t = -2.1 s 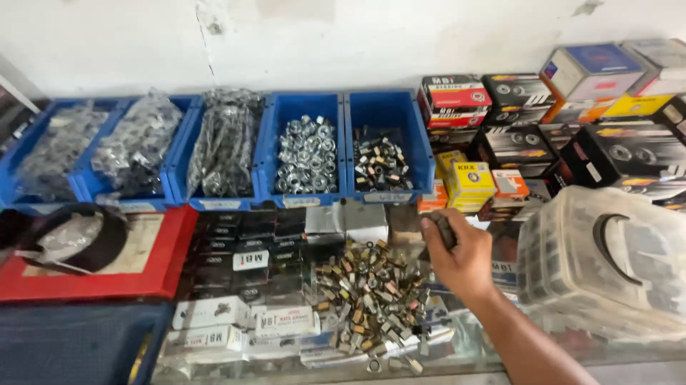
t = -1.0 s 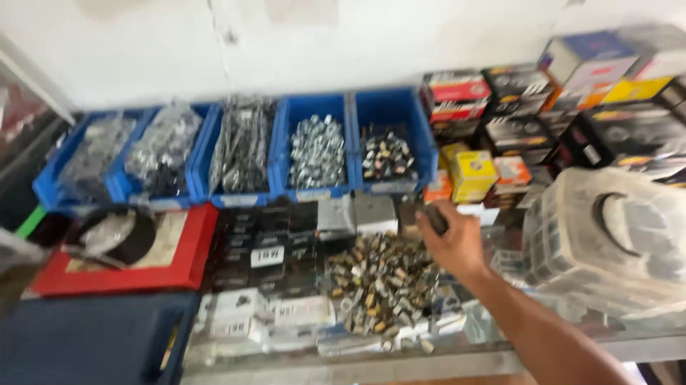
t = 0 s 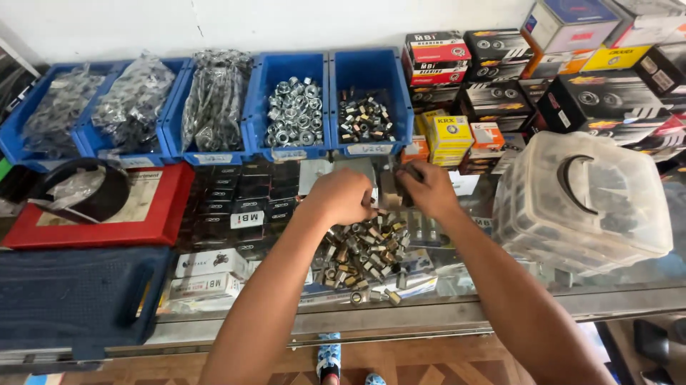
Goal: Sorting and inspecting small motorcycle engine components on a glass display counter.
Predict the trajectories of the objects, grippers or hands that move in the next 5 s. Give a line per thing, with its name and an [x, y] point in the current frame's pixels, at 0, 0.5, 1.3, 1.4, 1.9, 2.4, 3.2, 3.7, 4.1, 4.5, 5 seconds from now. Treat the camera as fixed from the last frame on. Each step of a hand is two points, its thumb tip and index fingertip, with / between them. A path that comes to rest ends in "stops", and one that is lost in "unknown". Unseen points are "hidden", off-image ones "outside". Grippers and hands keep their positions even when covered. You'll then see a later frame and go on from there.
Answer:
dark grey-brown rag: [408, 179] [393, 174] [420, 164] [413, 167] [394, 179] [400, 172] [393, 177] [400, 167] [398, 173] [410, 162] [403, 169]
small metal hex nut: hidden [380, 184] [379, 165] [372, 140] hidden hidden hidden hidden hidden hidden hidden
small brass hex nut: hidden hidden hidden hidden hidden [367, 179] [375, 170] [383, 175] [378, 174] [374, 178] hidden
left hand: [371, 214]/[360, 209] [376, 181]/[371, 179] [385, 166]/[376, 167] [383, 141]/[371, 137] [378, 200]/[370, 189] [373, 184]/[374, 170] [371, 182]/[371, 165] [381, 179]/[375, 168] [377, 177]/[372, 170] [371, 176]/[370, 170] [386, 202]/[377, 197]
right hand: [400, 178]/[402, 181] [391, 169]/[388, 172] [411, 167]/[417, 162] [406, 175]/[409, 166] [392, 191]/[395, 185] [395, 171]/[392, 168] [397, 163]/[391, 176] [398, 160]/[397, 141] [379, 176]/[380, 165] [398, 160]/[403, 156] [395, 170]/[400, 164]

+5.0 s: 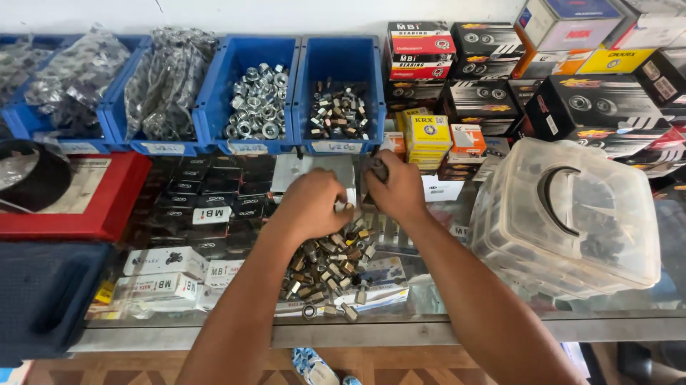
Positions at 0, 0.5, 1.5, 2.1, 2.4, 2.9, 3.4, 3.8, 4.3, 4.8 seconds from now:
dark grey-brown rag: [375, 171] [369, 171] [365, 187] [368, 177] [369, 174] [363, 181] [363, 182] [362, 190] [355, 194] [350, 181]
small metal hex nut: [341, 205] [348, 177] [346, 178] [343, 197] hidden hidden hidden hidden hidden hidden
small metal hex nut: hidden hidden hidden hidden hidden hidden hidden hidden [324, 202] [336, 172]
left hand: [350, 209]/[342, 203] [351, 185]/[345, 177] [346, 185]/[346, 175] [346, 208]/[345, 198] [329, 98]/[294, 70] [328, 196]/[316, 194] [330, 189]/[326, 187] [319, 210]/[315, 207] [325, 212]/[319, 203] [340, 175]/[337, 174]
right hand: [366, 172]/[372, 166] [364, 167]/[362, 168] [359, 181]/[355, 172] [370, 160]/[365, 170] [363, 164]/[365, 173] [357, 171]/[359, 182] [355, 172]/[358, 182] [362, 174]/[360, 186] [349, 176]/[351, 192] [335, 192]/[339, 167]

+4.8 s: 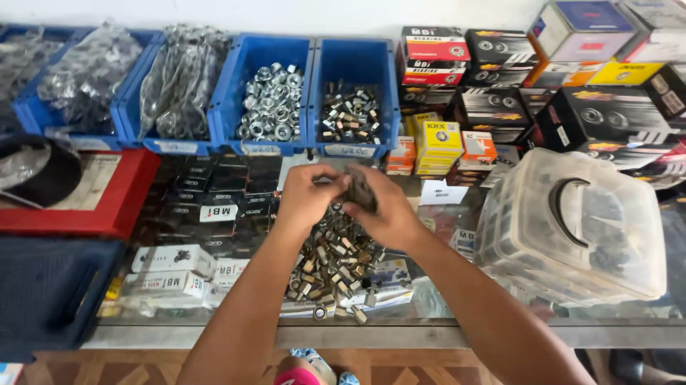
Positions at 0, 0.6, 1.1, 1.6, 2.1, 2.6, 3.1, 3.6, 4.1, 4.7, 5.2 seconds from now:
dark grey-brown rag: [359, 190] [392, 175] [379, 180] [373, 186] [359, 191] [370, 184] [371, 186] [379, 191] [372, 187] [375, 190] [372, 182]
small metal hex nut: hidden hidden hidden hidden [347, 190] [336, 166] hidden hidden hidden hidden hidden
left hand: [347, 183]/[344, 182] [334, 184]/[326, 191] [325, 163]/[321, 152] [341, 211]/[339, 210] [353, 196]/[348, 181] [342, 163]/[330, 167] [350, 214]/[343, 213] [365, 199]/[357, 191] [366, 204]/[356, 194] [359, 198]/[356, 184] [360, 199]/[361, 199]
right hand: [344, 200]/[348, 176] [378, 171]/[384, 180] [373, 189]/[381, 190] [365, 193]/[378, 193] [349, 192]/[347, 177] [360, 183]/[362, 178] [361, 188]/[366, 185] [381, 163]/[379, 163] [360, 183]/[358, 188] [368, 182]/[369, 171] [368, 182]/[367, 178]

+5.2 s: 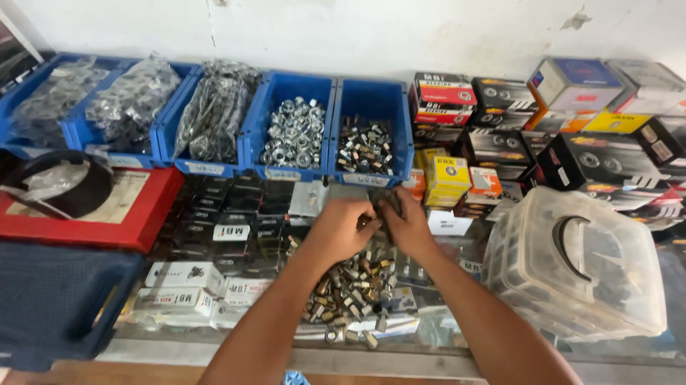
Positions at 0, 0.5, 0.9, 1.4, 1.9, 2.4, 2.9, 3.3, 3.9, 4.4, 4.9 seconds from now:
dark grey-brown rag: [384, 205] [383, 211] [383, 210] [379, 210] [369, 212] [382, 211] [379, 209] [376, 212] [368, 216] [372, 222] [389, 205]
small metal hex nut: hidden hidden [348, 236] [347, 235] [352, 211] hidden hidden hidden hidden hidden hidden
left hand: [373, 219]/[374, 219] [359, 173]/[365, 178] [348, 241]/[349, 235] [351, 246]/[352, 240] [352, 220]/[359, 194] [362, 235]/[356, 229] [333, 177]/[334, 179] [334, 242]/[334, 235] [343, 222]/[349, 205] [345, 224]/[349, 214] [350, 244]/[338, 236]
right hand: [380, 205]/[379, 201] [374, 207]/[380, 207] [373, 209]/[375, 203] [370, 211]/[370, 204] [360, 220]/[358, 213] [381, 197]/[379, 205] [375, 204]/[373, 207] [379, 205]/[372, 201] [352, 225]/[353, 213] [355, 224]/[358, 219] [376, 189]/[384, 183]

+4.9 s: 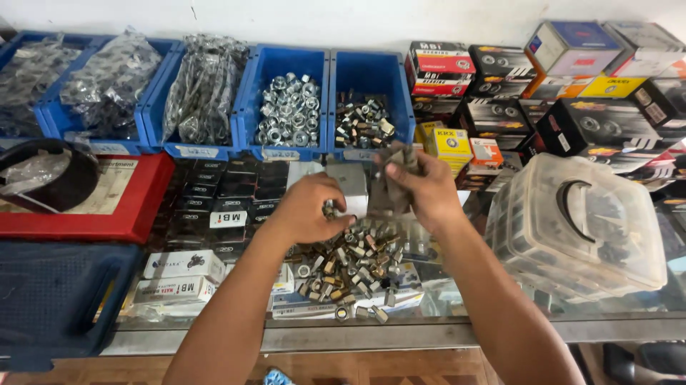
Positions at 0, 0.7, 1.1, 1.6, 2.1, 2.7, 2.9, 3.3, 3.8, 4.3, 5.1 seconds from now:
dark grey-brown rag: [393, 180] [380, 202] [383, 194] [399, 198] [377, 214] [407, 110] [393, 151] [405, 206] [338, 303] [395, 198] [362, 193]
small metal hex nut: hidden hidden [340, 215] [357, 201] [362, 206] hidden hidden hidden hidden hidden hidden
small metal hex nut: hidden hidden hidden hidden hidden hidden hidden [284, 247] [325, 301] hidden hidden
left hand: [354, 222]/[341, 215] [346, 223]/[344, 216] [338, 225]/[345, 218] [357, 207]/[354, 201] [368, 207]/[362, 218] [287, 246]/[295, 231] [276, 258]/[292, 235] [272, 255]/[273, 250] [322, 308]/[321, 301] [291, 243]/[291, 239] [288, 219]/[289, 216]
right hand: [380, 164]/[386, 157] [367, 199]/[371, 197] [375, 181]/[372, 175] [411, 178]/[411, 168] [361, 222]/[360, 201] [403, 119]/[406, 73] [376, 161]/[373, 129] [406, 199]/[395, 173] [332, 308]/[330, 291] [369, 211]/[369, 190] [362, 212]/[358, 174]

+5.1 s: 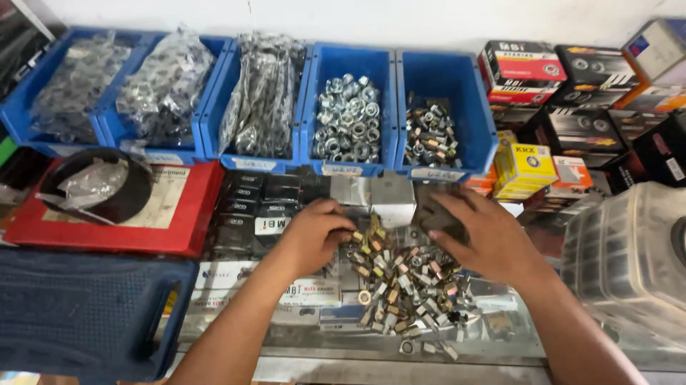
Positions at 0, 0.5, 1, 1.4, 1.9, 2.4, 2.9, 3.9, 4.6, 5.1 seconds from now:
dark grey-brown rag: [437, 216] [396, 249] [449, 246] [452, 251] [499, 215] [428, 257] [462, 267] [439, 222] [413, 228] [434, 225]
small brass hex nut: [357, 235] [376, 245] [399, 244] [411, 254] hidden hidden hidden hidden hidden hidden
small metal hex nut: hidden hidden hidden hidden [371, 252] [396, 257] [409, 248] hidden hidden hidden
small metal hex nut: hidden hidden hidden hidden hidden hidden hidden [369, 245] [383, 232] [387, 232]
left hand: [351, 237]/[352, 233] [373, 260]/[395, 249] [389, 252]/[396, 249] [399, 257]/[395, 248] [373, 255]/[368, 242] [387, 267]/[386, 241] [396, 259]/[403, 232] [363, 254]/[372, 245] [385, 243]/[375, 226] [383, 244]/[384, 225]
right hand: [436, 237]/[432, 194] [394, 265]/[399, 221] [447, 242]/[442, 246] [431, 254]/[429, 233] [476, 212]/[472, 194] [429, 251]/[424, 230] [438, 260]/[440, 245] [432, 221]/[425, 201] [404, 239]/[404, 208] [422, 233]/[424, 210]

